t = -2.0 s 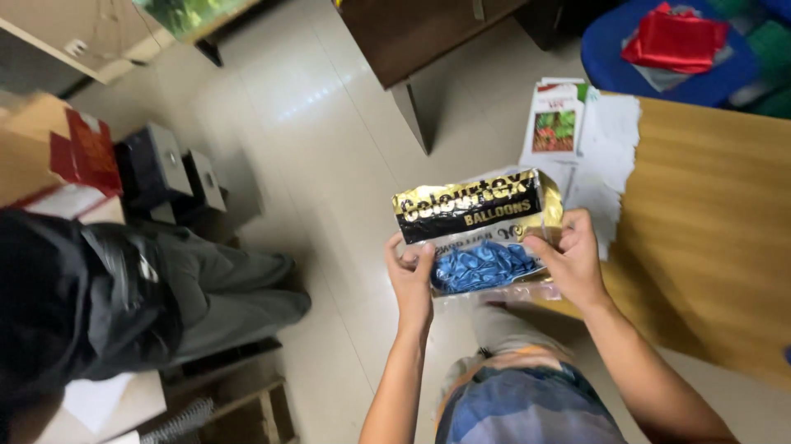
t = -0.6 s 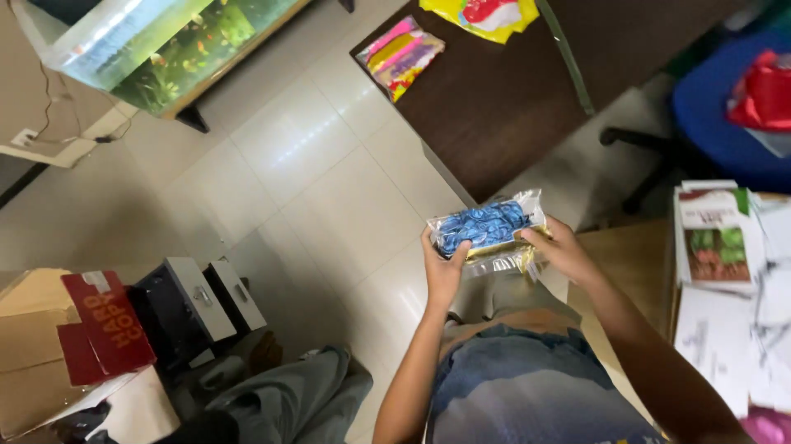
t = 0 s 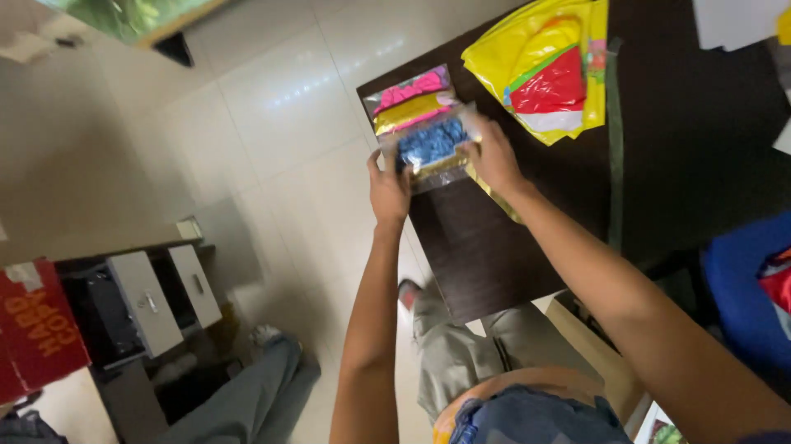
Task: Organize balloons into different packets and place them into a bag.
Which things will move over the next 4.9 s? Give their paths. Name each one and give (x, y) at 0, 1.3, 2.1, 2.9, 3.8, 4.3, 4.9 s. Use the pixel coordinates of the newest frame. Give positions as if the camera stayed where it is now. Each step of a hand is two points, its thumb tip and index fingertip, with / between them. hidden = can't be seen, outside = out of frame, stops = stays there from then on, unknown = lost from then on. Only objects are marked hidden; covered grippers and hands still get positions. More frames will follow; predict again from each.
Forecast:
gold packet of blue balloons: (430, 146) (689, 214) stops
left hand: (408, 163)/(389, 137) (567, 356)/(571, 340) outside outside outside outside outside
right hand: (466, 142)/(474, 110) (597, 364)/(617, 343) outside outside outside outside outside

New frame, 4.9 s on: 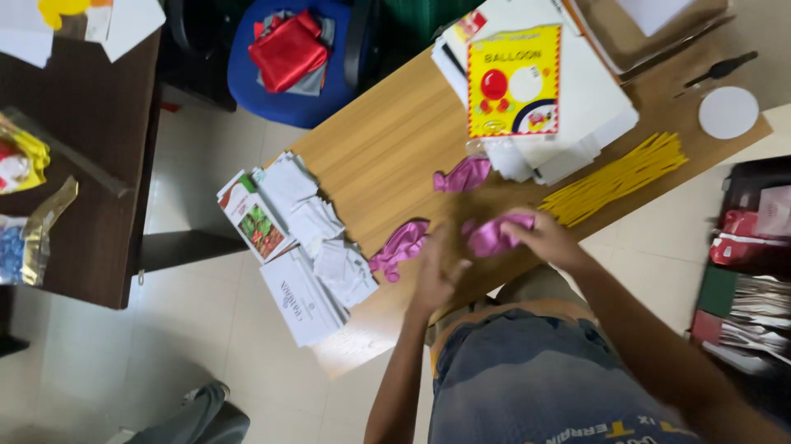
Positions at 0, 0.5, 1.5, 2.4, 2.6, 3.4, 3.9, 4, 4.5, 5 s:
yellow printed balloon packet: (514, 84) (514, 84) (541, 101) (480, 187) (483, 197) (488, 204) (524, 194) (523, 178) (431, 194) (440, 217)
pink balloon: (497, 234) (591, 182) (672, 158) (506, 235) (509, 233) (522, 234) (485, 221) (477, 219) (432, 204) (436, 219)
pink balloon: (463, 175) (463, 175) (463, 175) (463, 175) (463, 175) (463, 175) (463, 175) (463, 175) (463, 175) (490, 157)
left hand: (460, 256)/(448, 232) (591, 200)/(594, 179) (507, 86)/(499, 91) (479, 223)/(472, 235) (488, 228)/(476, 238) (491, 231)/(486, 230) (515, 227)/(511, 219) (500, 222)/(496, 213) (426, 220)/(427, 181) (419, 233)/(416, 191)
right hand: (507, 223)/(500, 219) (578, 194)/(568, 183) (654, 172)/(643, 170) (501, 233)/(485, 207) (498, 232)/(497, 207) (506, 211)/(491, 210) (503, 188)/(497, 194) (497, 210)/(494, 202) (496, 198)/(482, 192) (503, 167)/(503, 144)

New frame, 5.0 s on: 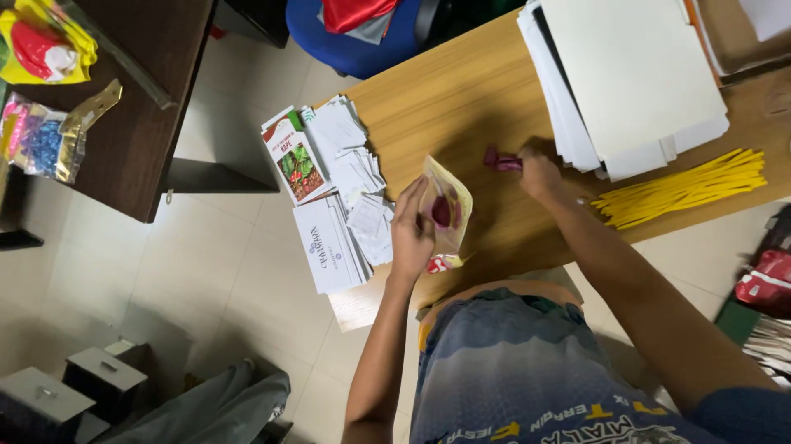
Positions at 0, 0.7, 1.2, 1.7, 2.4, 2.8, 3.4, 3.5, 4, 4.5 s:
yellow printed balloon packet: (445, 210) (443, 204) (340, 266) (402, 239) (491, 201) (476, 239) (452, 257) (441, 256) (385, 278) (419, 209)
pink balloon: (504, 160) (437, 202) hidden hidden hidden hidden hidden hidden hidden hidden
pink balloon: hidden hidden (431, 193) (480, 158) (484, 163) (471, 199) (449, 240) (443, 249) hidden hidden
pink balloon: hidden hidden hidden (419, 211) (419, 211) (419, 211) (419, 211) (419, 211) (435, 193) (587, 148)
left hand: (421, 221)/(426, 179) (416, 215)/(418, 170) (323, 283)/(313, 242) (380, 246)/(378, 204) (471, 219)/(476, 177) (452, 253)/(471, 213) (427, 265)/(438, 217) (415, 270)/(425, 220) (366, 299)/(353, 259) (393, 216)/(399, 172)
right hand: (516, 173)/(521, 150) (478, 211)/(481, 186) (456, 208)/(448, 208) (488, 167)/(492, 152) (490, 248)/(483, 228) (481, 209)/(482, 189) (468, 238)/(463, 228) (473, 223)/(466, 215) (459, 196)/(457, 182) (586, 165)/(587, 152)

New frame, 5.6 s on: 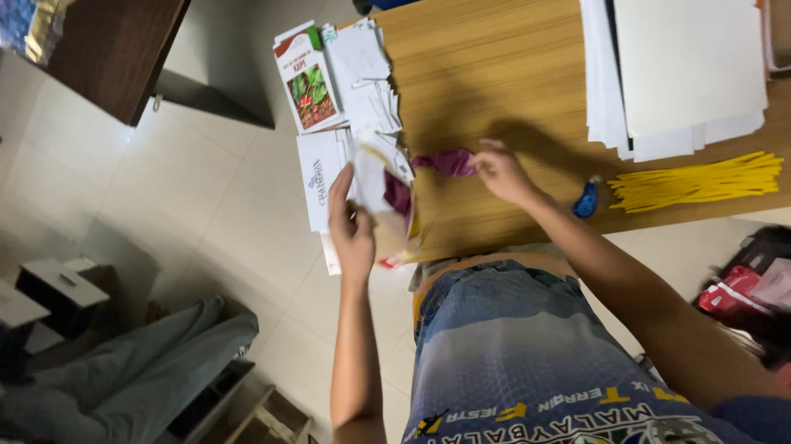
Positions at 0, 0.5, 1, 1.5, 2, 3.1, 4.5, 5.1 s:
yellow printed balloon packet: (389, 197) (374, 210) (491, 186) (549, 220) (554, 252) (535, 384) outside outside
pink balloon: (447, 163) (495, 138) (474, 173) (515, 221) hidden hidden hidden hidden
left hand: (360, 214)/(352, 166) (362, 224)/(354, 176) (448, 184)/(463, 149) (497, 224)/(543, 186) (481, 233)/(530, 204) (465, 293)/(465, 274) (83, 224)/(68, 224) (69, 133)/(34, 136)
right hand: (478, 169)/(472, 165) (496, 147)/(500, 145) (493, 217)/(486, 190) (532, 218)/(525, 208) (553, 243)/(557, 238) (550, 289)/(547, 269) (139, 165)/(125, 147) (106, 90)/(109, 89)

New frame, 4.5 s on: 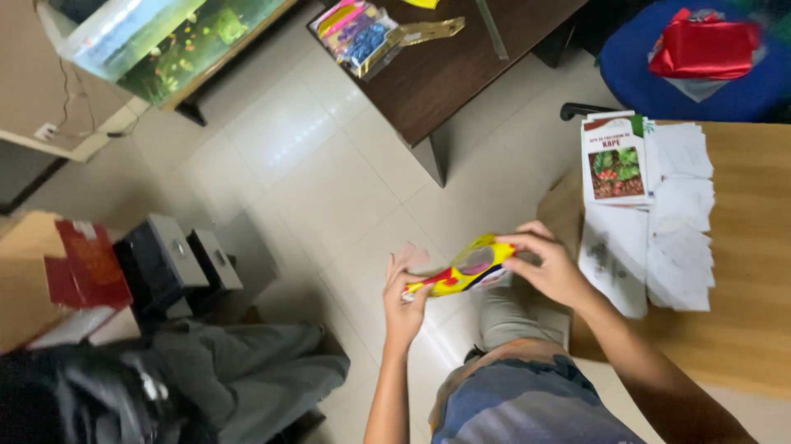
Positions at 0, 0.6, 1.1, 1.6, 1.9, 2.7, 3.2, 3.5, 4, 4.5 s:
yellow printed balloon packet: (462, 269) (378, 86) (360, 66) (354, 131) stops
clear packet of yellow balloons: hidden hidden hidden outside outside outside outside (371, 126) (389, 164) (359, 171)
long thin dark green packet: (492, 27) (492, 27) (492, 27) (492, 27) (492, 27) (492, 27) (492, 27) (492, 27) (492, 27) (471, 122)
left hand: (429, 282)/(423, 281) (388, 160)/(351, 145) (391, 151)/(381, 126) (452, 192)/(447, 182) (443, 184)/(441, 179) (436, 141)/(428, 130) (467, 161)/(465, 153) (422, 200)/(414, 194) (418, 231)/(400, 199) (420, 246)/(408, 220)
right hand: (511, 261)/(505, 238) (434, 138)/(433, 136) (412, 126)/(413, 98) (509, 132)/(510, 127) (485, 70)/(488, 64) (467, 65)/(472, 59) (476, 127)/(469, 90) (465, 224)/(453, 198) (431, 200)/(436, 170) (482, 163)/(493, 138)

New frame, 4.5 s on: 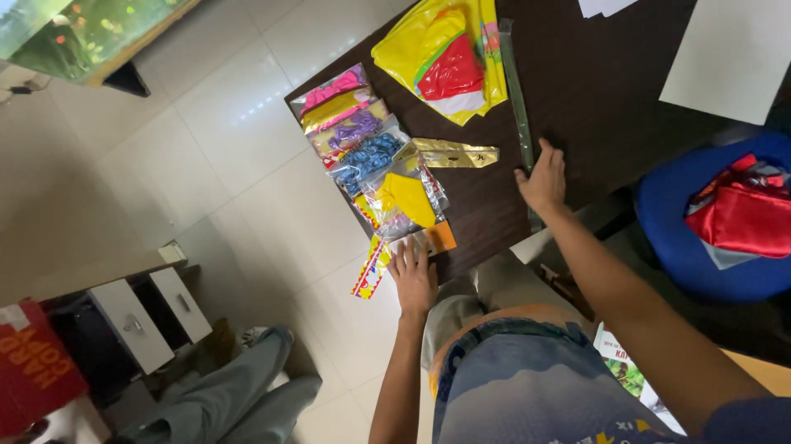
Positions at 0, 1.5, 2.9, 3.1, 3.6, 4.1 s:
long thin dark green packet: (520, 123) (362, 157) (362, 157) (362, 157) (362, 157) hidden
left hand: (432, 267)/(423, 238) (418, 249)/(402, 224) (510, 384)/(515, 367) (516, 437)/(523, 424) outside outside
right hand: (518, 170)/(540, 142) (439, 98)/(452, 66) (523, 374)/(524, 370) (517, 436)/(524, 428) outside outside

